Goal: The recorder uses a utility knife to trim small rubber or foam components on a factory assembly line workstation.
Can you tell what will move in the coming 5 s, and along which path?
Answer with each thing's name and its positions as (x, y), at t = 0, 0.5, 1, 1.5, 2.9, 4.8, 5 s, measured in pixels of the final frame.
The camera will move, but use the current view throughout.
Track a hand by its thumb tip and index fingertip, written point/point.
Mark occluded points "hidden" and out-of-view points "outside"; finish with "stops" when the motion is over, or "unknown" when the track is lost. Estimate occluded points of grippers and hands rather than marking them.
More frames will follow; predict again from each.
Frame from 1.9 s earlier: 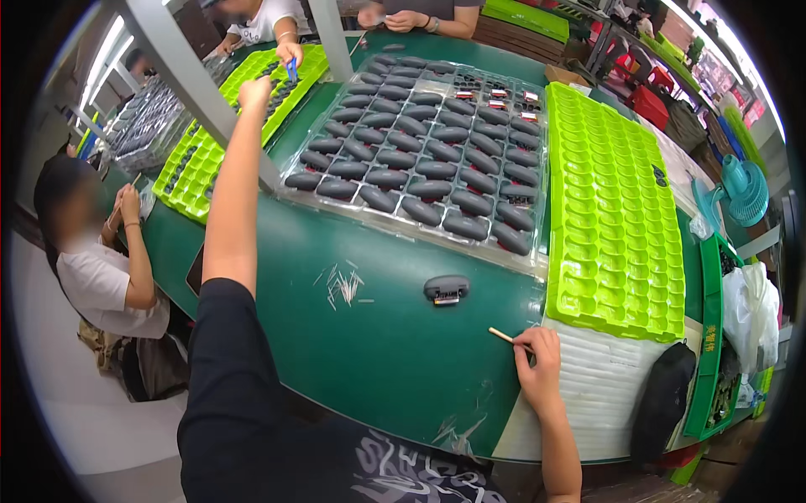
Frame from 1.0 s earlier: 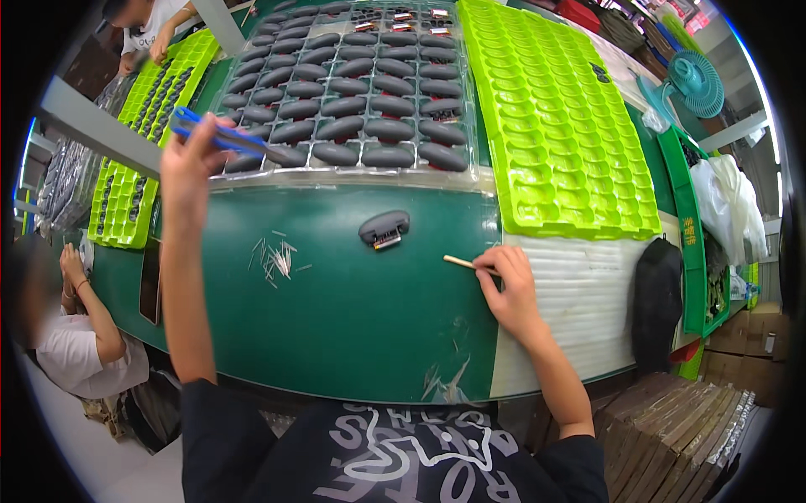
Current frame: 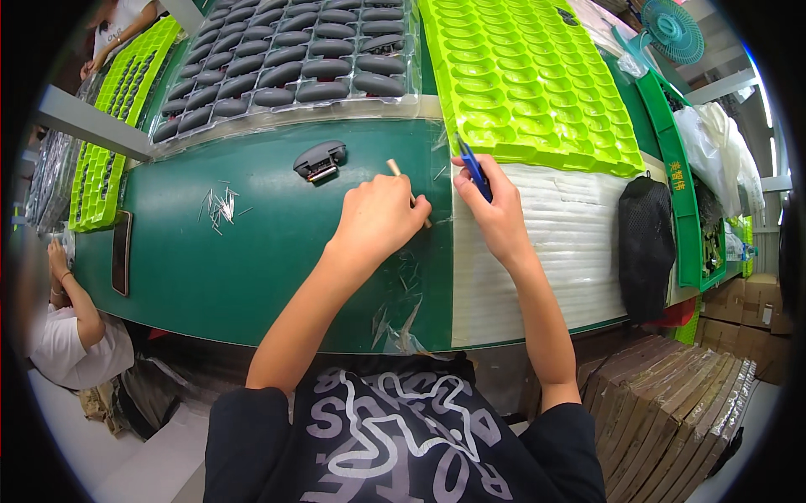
blue utility knife: (474, 169) (465, 156) (460, 149) (489, 159) (557, 388) (488, 375) (482, 372)
thin wooden stick: (409, 192) (404, 181) (388, 181) (386, 181) (489, 377) (497, 359) (495, 354)
left hand: (428, 198)/(397, 208) (405, 190)/(395, 202) (393, 183)/(389, 195) (389, 178)/(390, 155) (490, 379)/(484, 384) (494, 361)/(486, 363) (491, 355)/(485, 356)
right hand: (459, 178)/(459, 170) (457, 182)/(465, 159) (463, 170)/(456, 165) (490, 162)/(478, 160) (554, 388)/(537, 386) (485, 369)/(482, 380) (480, 366)/(474, 375)

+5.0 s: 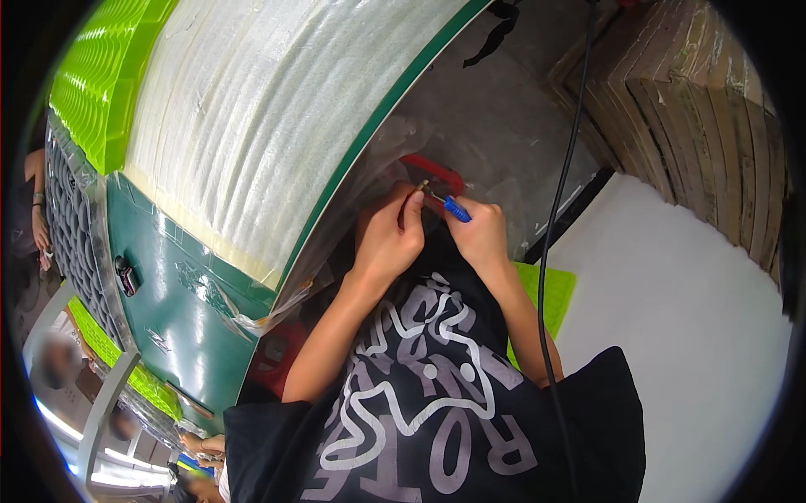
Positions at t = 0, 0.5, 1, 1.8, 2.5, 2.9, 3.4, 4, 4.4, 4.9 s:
right hand: (445, 201)/(453, 215) (451, 214)/(455, 223) (452, 217)/(455, 224) (452, 218)/(459, 226) (451, 217)/(458, 223) (451, 222)/(454, 224) (454, 218)/(460, 225) (456, 225)/(459, 227) (455, 226)/(458, 229) (451, 216)/(453, 217)

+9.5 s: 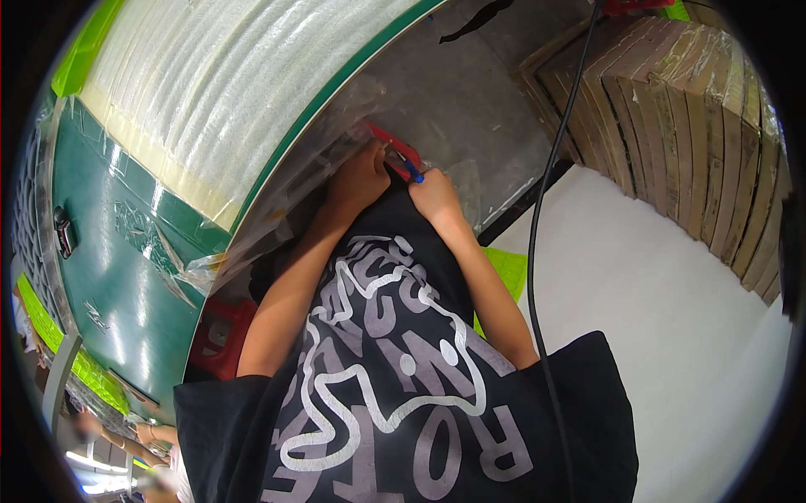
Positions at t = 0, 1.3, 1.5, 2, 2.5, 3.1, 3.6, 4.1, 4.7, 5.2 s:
blue utility knife: (414, 171) (444, 176) (462, 176) (460, 180) (439, 177) (420, 173) (414, 172) (418, 175) (411, 167) (442, 176)
thin wooden stick: hidden (404, 146) (412, 145) (407, 152) (401, 153) hidden hidden hidden hidden (389, 153)
left hand: (381, 153)/(379, 153) (404, 151)/(406, 154) (411, 152)/(412, 158) (405, 159)/(408, 171) (397, 158)/(400, 155) (387, 156)/(388, 156) (383, 158)/(384, 157) (385, 159)/(383, 159) stops
right hand: (416, 181)/(418, 186) (449, 195)/(454, 175) (462, 196)/(470, 166) (459, 198)/(465, 177) (438, 188)/(449, 187) (416, 180)/(428, 179) (414, 179)/(425, 179) (417, 183)/(427, 182) (410, 176)/(422, 177) (435, 182)/(445, 188)

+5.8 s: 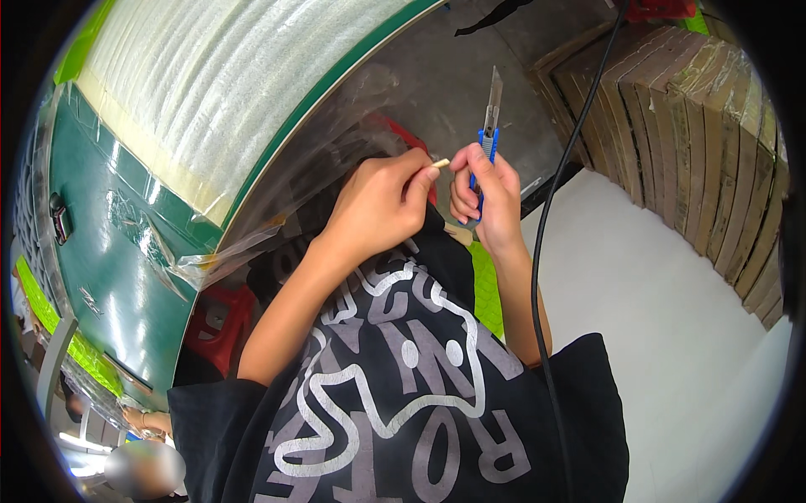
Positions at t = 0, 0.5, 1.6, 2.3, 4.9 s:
blue utility knife: (486, 147) (474, 151) (470, 158) (466, 199) (468, 201)
thin wooden stick: (431, 169) (437, 189) (381, 142) (407, 168) (409, 178)
left hand: (432, 173)/(422, 181) (435, 192)/(427, 202) (375, 151)/(379, 164) (400, 173)/(397, 201) (407, 175)/(395, 216)
right hand: (477, 149)/(457, 169) (453, 165)/(448, 185) (465, 171)/(454, 176) (455, 210)/(465, 202) (457, 211)/(469, 196)

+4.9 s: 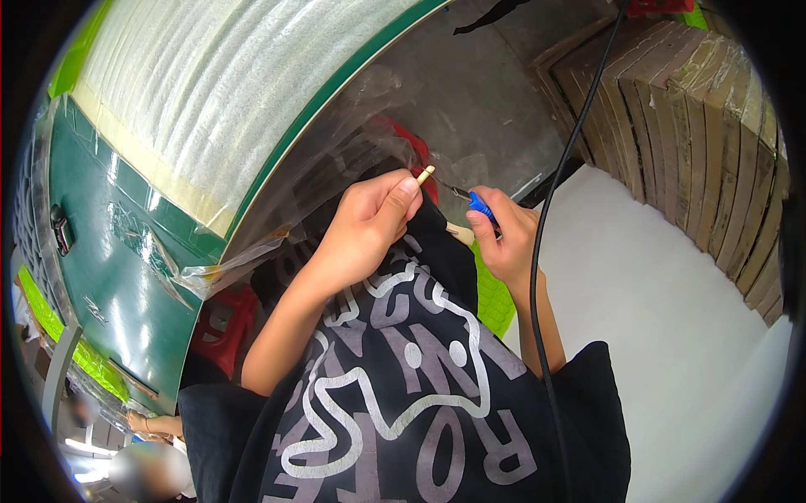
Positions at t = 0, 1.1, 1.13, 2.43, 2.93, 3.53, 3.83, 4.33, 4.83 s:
blue utility knife: (475, 202) (430, 170) (429, 168) (433, 179) (425, 170) (428, 178) (434, 187) (427, 170) (434, 189)
left hand: (416, 179)/(404, 219) (400, 156)/(399, 154) (398, 156)/(398, 154) (401, 163)/(399, 163) stops
right hand: (464, 212)/(475, 198) (428, 180)/(442, 179) (426, 180)/(440, 179) (430, 185)/(443, 190) (425, 180)/(439, 185) (425, 187)/(439, 190) (429, 193)/(444, 197) (424, 180)/(440, 185) (431, 194)/(446, 197)

